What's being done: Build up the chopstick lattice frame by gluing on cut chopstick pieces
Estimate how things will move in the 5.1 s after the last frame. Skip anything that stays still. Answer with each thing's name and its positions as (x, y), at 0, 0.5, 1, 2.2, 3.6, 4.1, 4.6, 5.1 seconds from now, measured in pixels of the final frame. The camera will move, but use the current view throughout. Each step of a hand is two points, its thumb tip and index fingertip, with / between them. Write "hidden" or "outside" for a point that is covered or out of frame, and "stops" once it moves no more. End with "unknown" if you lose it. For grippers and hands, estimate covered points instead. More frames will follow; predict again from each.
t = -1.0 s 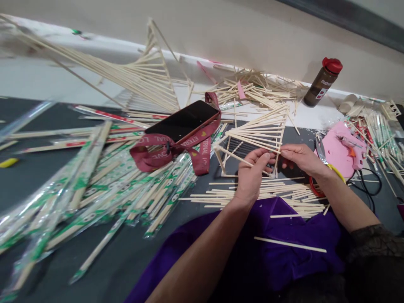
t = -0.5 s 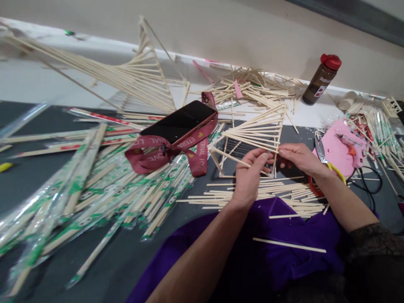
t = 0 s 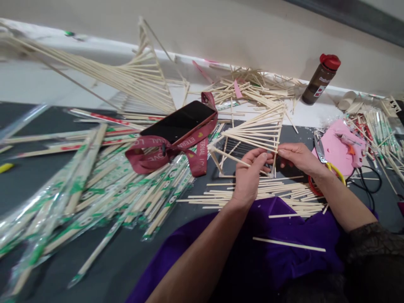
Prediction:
small chopstick lattice frame: (251, 141) (251, 141) (250, 141) (251, 139) (247, 134) (246, 138) (249, 145) (254, 146)
right hand: (277, 152)/(273, 158) (277, 152)/(274, 159) (276, 152)/(274, 160) (276, 152)/(272, 160) (290, 144)/(283, 145) (287, 154)/(281, 154) (294, 161)/(287, 160) (305, 155)/(298, 155)

